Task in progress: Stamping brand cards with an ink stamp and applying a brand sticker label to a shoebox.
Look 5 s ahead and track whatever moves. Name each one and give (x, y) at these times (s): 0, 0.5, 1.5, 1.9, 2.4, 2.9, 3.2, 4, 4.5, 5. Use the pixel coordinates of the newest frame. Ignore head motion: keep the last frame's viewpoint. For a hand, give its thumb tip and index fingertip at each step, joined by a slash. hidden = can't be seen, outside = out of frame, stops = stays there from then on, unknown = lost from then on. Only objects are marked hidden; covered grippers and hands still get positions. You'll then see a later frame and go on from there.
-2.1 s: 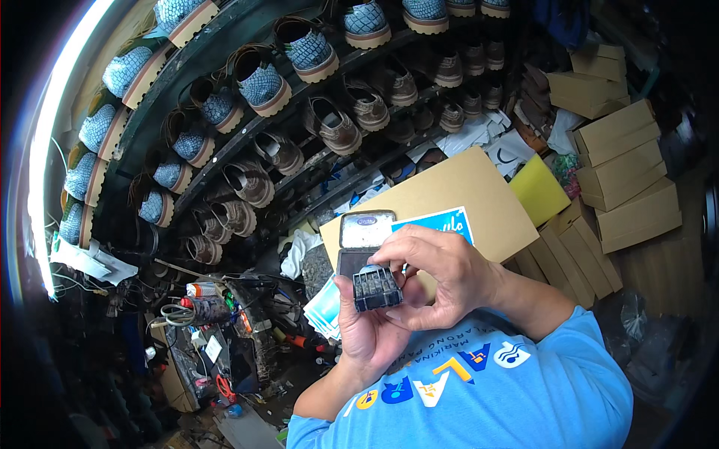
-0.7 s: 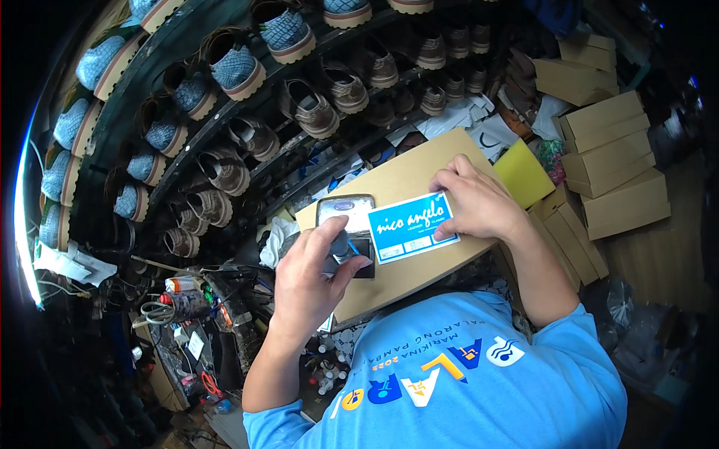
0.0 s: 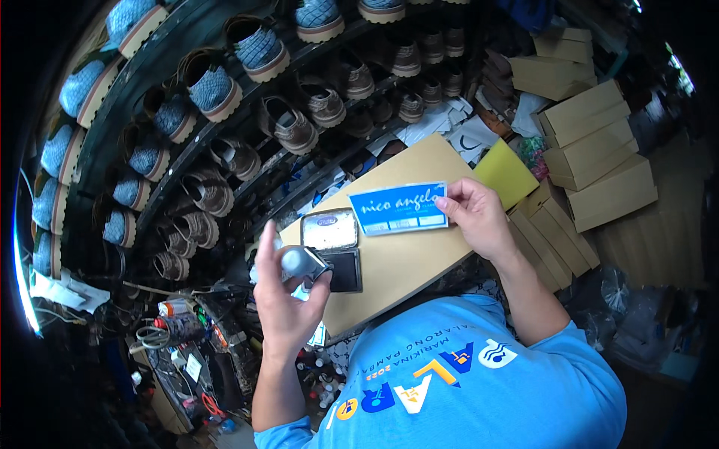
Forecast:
rubber band stamp with pale handle: (301, 265) (402, 280) (400, 288) (400, 286) (365, 308) (316, 225) (318, 231) (270, 307) (247, 352) (255, 332)
ink pad tin: (333, 250) (333, 250) (333, 250) (333, 250) (333, 250) (333, 250) (333, 250) (271, 286) (254, 346) (263, 328)
blue nico angelo sticker label: (399, 209) (345, 196) (348, 194) (352, 194) (366, 189) (397, 209) (418, 205) (423, 189) (422, 195) (419, 203)
left hand: (321, 275)/(277, 226) (433, 296)/(377, 277) (439, 309)/(371, 290) (436, 306)/(372, 284) (403, 335)/(337, 305) (315, 244)/(305, 215) (320, 249)/(300, 221) (304, 294)/(240, 284) (271, 343)/(231, 350) (274, 328)/(247, 331)
right hand: (438, 204)/(437, 190) (418, 189)/(409, 181) (422, 211)/(412, 209) (419, 209)/(411, 213) (420, 196)/(413, 204) (432, 201)/(431, 181) (451, 195)/(453, 165) (451, 183)/(452, 152) (447, 184)/(438, 145) (446, 192)/(435, 163)

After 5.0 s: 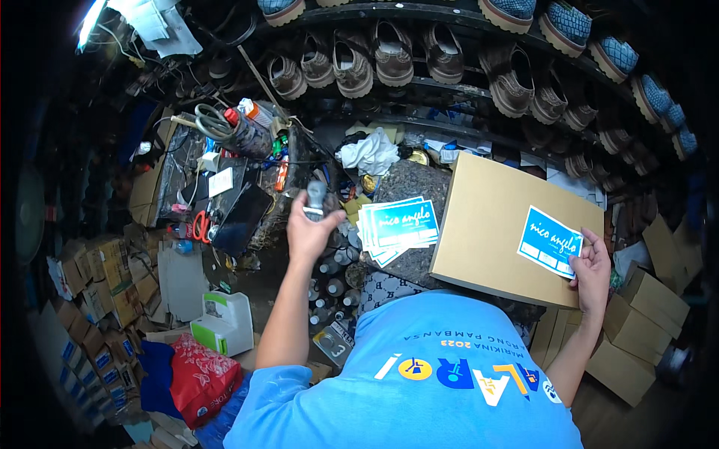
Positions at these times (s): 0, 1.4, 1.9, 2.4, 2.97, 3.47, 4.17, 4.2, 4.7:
rubber band stamp with pale handle: (316, 201) (273, 163) stops
blue nico angelo sticker label: (549, 242) (535, 269) (551, 254) (625, 224) (561, 242) (521, 250) (521, 250) (522, 251) (516, 258)
cardboard shoebox base: hidden hidden hidden (504, 263) (495, 315) hidden hidden hidden hidden
cardboard shoebox lid: (517, 230) (517, 230) (504, 244) (547, 204) (545, 229) stops
left hand: (340, 213)/(308, 193) (356, 186)/(350, 166) (435, 156)/(444, 156) (483, 145)/(477, 151) (466, 263)/(472, 238) (543, 269)/(550, 246) (532, 266)/(540, 248) (531, 265)/(539, 247) (518, 259)/(525, 242)
right hand: (573, 257)/(582, 230) (568, 276)/(575, 251) (566, 283)/(585, 266) (609, 262)/(623, 252) (572, 267)/(577, 254) (529, 276)/(542, 246) (533, 282)/(545, 251) (533, 283)/(544, 251) (526, 281)/(536, 250)

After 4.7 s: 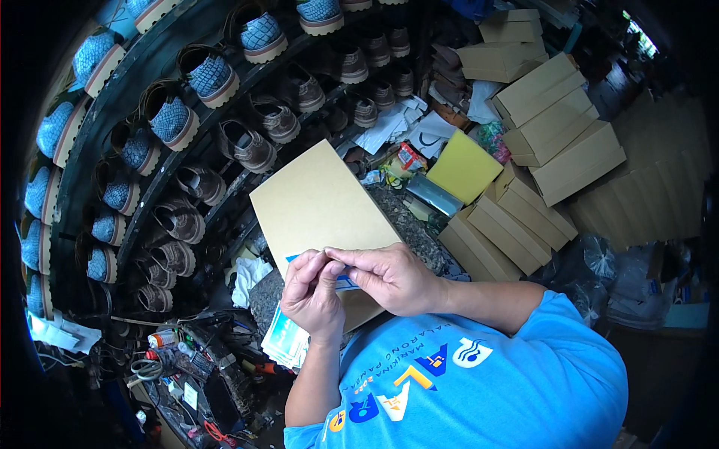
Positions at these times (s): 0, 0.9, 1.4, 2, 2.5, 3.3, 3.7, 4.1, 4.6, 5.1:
blue nico angelo sticker label: (326, 272) (325, 269) (325, 268) (319, 251) (314, 247) (318, 251) (329, 257) (326, 256) (331, 256) (360, 239)
pale yellow sticker backing paper: hidden hidden hidden hidden hidden hidden hidden hidden (360, 261) (384, 179)
left hand: (334, 266)/(320, 255) (335, 264)/(325, 251) (337, 264)/(324, 250) (336, 263)/(334, 253) (333, 261)/(335, 254) (340, 263)/(337, 258) (350, 263)/(348, 259) (348, 269)/(345, 264) (352, 273)/(350, 270) (325, 282)/(329, 275)
right hand: (353, 272)/(329, 251) (355, 270)/(330, 242) (355, 272)/(330, 242) (360, 263)/(335, 235) (364, 260)/(334, 237) (356, 270)/(344, 246) (361, 254)/(355, 253) (359, 263)/(355, 261) (366, 255)/(371, 251) (391, 148)/(394, 149)

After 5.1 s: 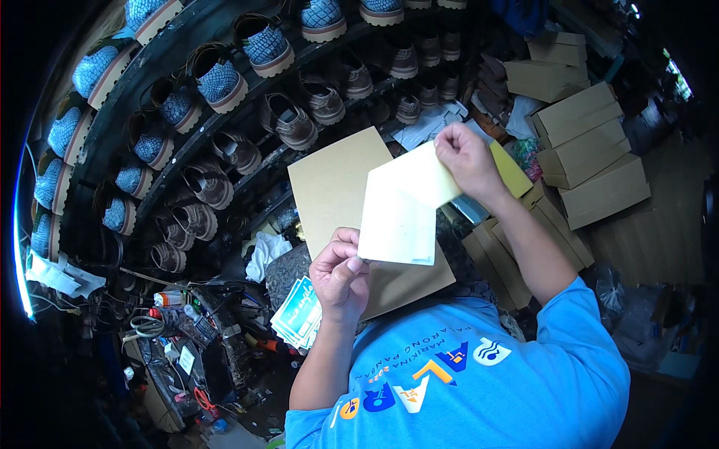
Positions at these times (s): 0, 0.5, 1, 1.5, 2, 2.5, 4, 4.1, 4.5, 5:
blue nico angelo sticker label: (395, 227) (376, 237) (385, 205) (405, 233) (388, 251) (402, 320) (350, 197) stops
cardboard shoebox base: hidden hidden hidden (389, 303) (389, 303) (389, 307) (346, 198) stops
cardboard shoebox lid: (362, 219) (362, 219) (362, 219) (362, 219) (362, 219) (369, 225) (337, 148) stops
pale yellow sticker backing paper: (425, 174) (464, 120) hidden hidden hidden hidden hidden hidden hidden hidden
left hand: (356, 263)/(361, 256) (334, 260)/(340, 256) (351, 253)/(358, 248) (352, 243)/(350, 219) (353, 277)/(354, 275) (366, 334)/(364, 332) (321, 220)/(318, 222) stops
right hand: (435, 145)/(438, 146) (438, 128)/(443, 125) (399, 275)/(401, 239) (430, 259)/(418, 240) (431, 261)/(427, 255) (442, 313)/(440, 305) (394, 189)/(400, 179) stops

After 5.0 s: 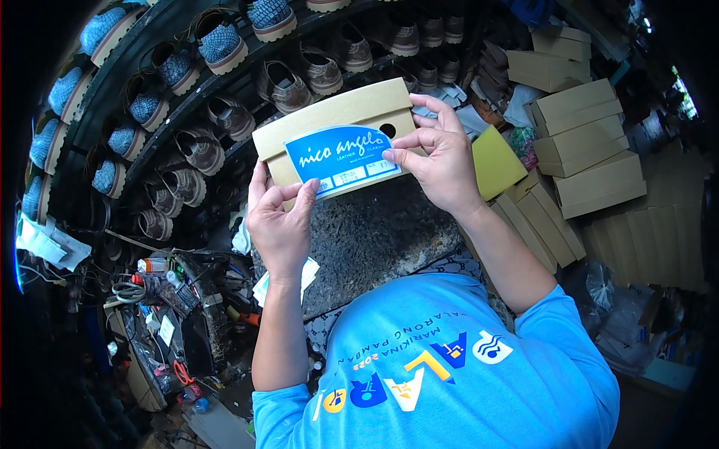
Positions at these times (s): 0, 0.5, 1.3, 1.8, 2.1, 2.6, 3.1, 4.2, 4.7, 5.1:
blue nico angelo sticker label: (343, 159) (344, 161) (339, 170) (332, 187) (332, 199) (355, 251) (385, 265) hidden (403, 268) (362, 200)
cardboard shoebox base: (338, 157) (338, 157) (338, 171) (334, 188) (336, 196) (360, 249) (384, 256) (368, 194) (367, 197) (358, 168)
cardboard shoebox lid: (330, 111) (330, 111) (328, 124) (322, 144) (324, 149) (339, 177) (359, 175) (214, 210) (199, 160) (181, 155)
right hand: (387, 154)/(392, 145) (388, 155)/(391, 145) (400, 161)/(404, 124) (396, 153)/(377, 102) (398, 160)/(387, 114) (424, 210)/(413, 160) (443, 252)/(432, 162) (439, 275)/(442, 244) (438, 229)/(450, 226) (424, 123)/(441, 155)

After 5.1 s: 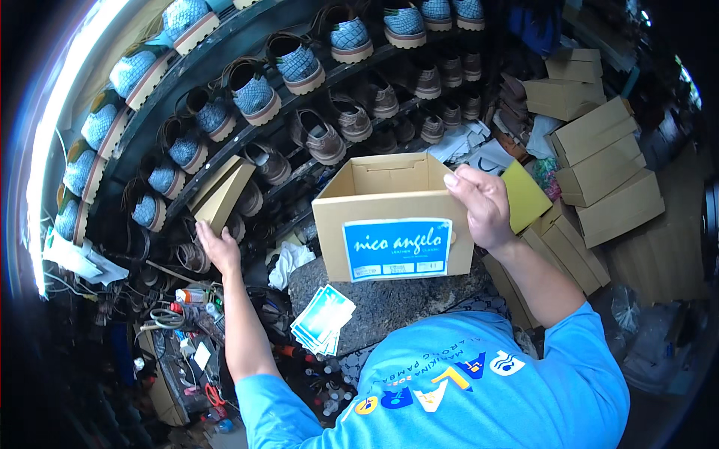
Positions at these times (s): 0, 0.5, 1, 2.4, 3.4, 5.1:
blue nico angelo sticker label: (397, 249) (375, 216) (371, 223) (427, 286) hidden (418, 311)
cardboard shoebox base: (393, 222) (375, 206) (374, 208) (420, 221) (456, 210) (398, 243)
left hand: (221, 229)/(201, 220) (392, 273)/(338, 207) (461, 281)/(415, 200) (335, 220)/(327, 203) (344, 240)/(343, 233) (260, 256)/(261, 264)
right hand: (450, 178)/(467, 206) (431, 141)/(445, 175) (423, 156)/(434, 187) (468, 278)/(458, 263) (481, 288)/(482, 277) (431, 281)/(406, 243)

